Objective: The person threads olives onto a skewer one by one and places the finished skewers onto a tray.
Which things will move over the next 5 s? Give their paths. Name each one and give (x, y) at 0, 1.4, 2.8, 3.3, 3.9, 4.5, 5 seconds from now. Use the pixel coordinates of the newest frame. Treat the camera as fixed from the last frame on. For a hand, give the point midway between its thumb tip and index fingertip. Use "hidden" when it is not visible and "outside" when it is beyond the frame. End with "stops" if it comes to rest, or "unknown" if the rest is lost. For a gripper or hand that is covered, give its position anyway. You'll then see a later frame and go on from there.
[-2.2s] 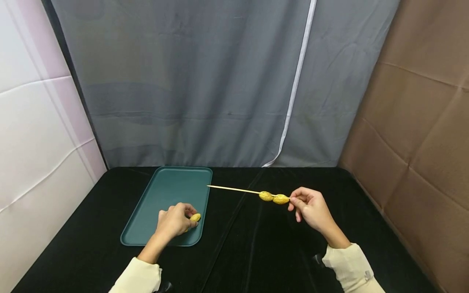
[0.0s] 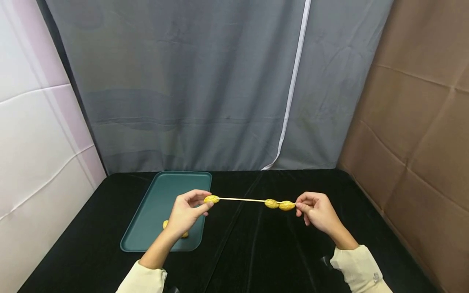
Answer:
wooden skewer with olives: (262, 201) (262, 201) (259, 201) (255, 199) (252, 199) (248, 197) (244, 199)
yellow olive: (212, 199) (216, 195) (224, 196) (225, 197) (229, 197) (233, 197) (237, 199)
left hand: (204, 200) (206, 193) (215, 197) (216, 196) (220, 198) (223, 199) (228, 200)
right hand: (284, 205) (283, 208) (281, 207) (277, 206) (274, 205) (272, 204) (268, 204)

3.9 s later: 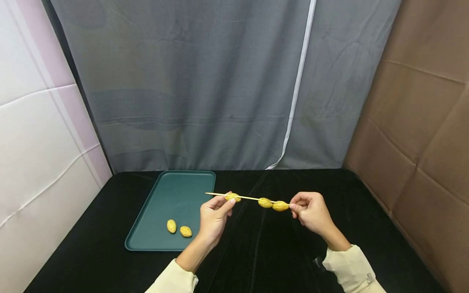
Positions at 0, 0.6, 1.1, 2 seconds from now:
yellow olive: (233, 198) (237, 197) (241, 200) (243, 199)

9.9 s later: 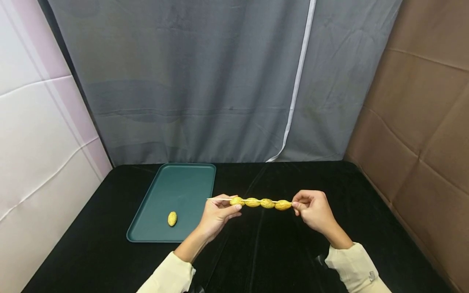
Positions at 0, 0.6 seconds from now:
wooden skewer with olives: (259, 201) (265, 192)
yellow olive: (252, 203) (259, 194)
yellow olive: (237, 202) (243, 192)
right hand: (281, 204) (288, 196)

